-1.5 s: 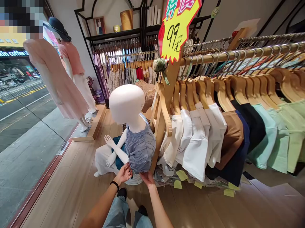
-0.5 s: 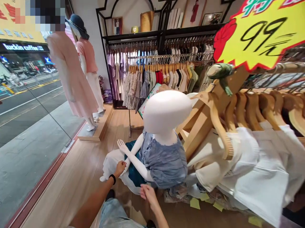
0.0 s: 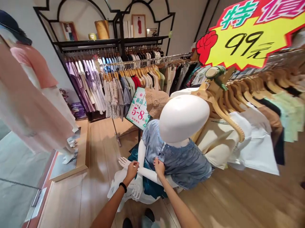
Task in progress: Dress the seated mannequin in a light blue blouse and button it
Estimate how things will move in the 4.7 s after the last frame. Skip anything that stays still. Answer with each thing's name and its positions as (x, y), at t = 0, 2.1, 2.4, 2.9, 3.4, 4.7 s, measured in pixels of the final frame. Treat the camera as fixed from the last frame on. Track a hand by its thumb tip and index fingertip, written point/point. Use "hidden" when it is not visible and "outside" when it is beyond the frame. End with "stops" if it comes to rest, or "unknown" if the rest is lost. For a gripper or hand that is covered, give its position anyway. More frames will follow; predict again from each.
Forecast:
left hand: (138, 164)/(139, 165) (159, 152)/(159, 153) (161, 151)/(158, 153) (158, 154)/(155, 156) stops

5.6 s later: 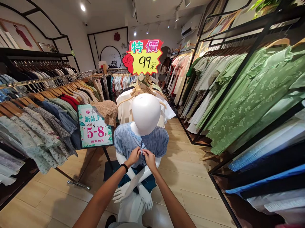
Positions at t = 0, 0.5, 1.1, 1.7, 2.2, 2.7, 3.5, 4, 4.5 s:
left hand: (141, 150)/(140, 154) (142, 150)/(141, 152) (140, 145)/(139, 146) (139, 144)/(142, 146) (142, 144)/(143, 145) (141, 142)/(143, 144) (142, 143)/(144, 145) (141, 143)/(142, 143) (142, 143)/(144, 145)
right hand: (144, 152)/(141, 151) (145, 151)/(142, 150) (145, 145)/(144, 144) (144, 144)/(143, 144) stops

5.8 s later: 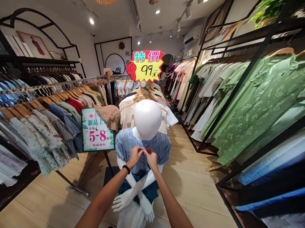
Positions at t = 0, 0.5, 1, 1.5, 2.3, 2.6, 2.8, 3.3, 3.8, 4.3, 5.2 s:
left hand: (143, 150)/(144, 151) (143, 149)/(144, 151) (141, 145)/(143, 143) (141, 144)/(143, 144) (140, 149)/(142, 151) (143, 145)/(145, 146) (143, 145)/(145, 147) (144, 145)/(146, 146) (145, 145)/(146, 145) (143, 145)/(145, 147) (144, 145)/(147, 144)
right hand: (144, 149)/(145, 150) (144, 149)/(145, 150) (147, 146)/(146, 143) (145, 145)/(144, 144) (147, 148)/(145, 147) (146, 146)/(146, 145) (146, 145)/(146, 145) (146, 146)/(146, 145) (147, 146)/(147, 145) (147, 144)/(147, 145) (147, 145)/(145, 145)

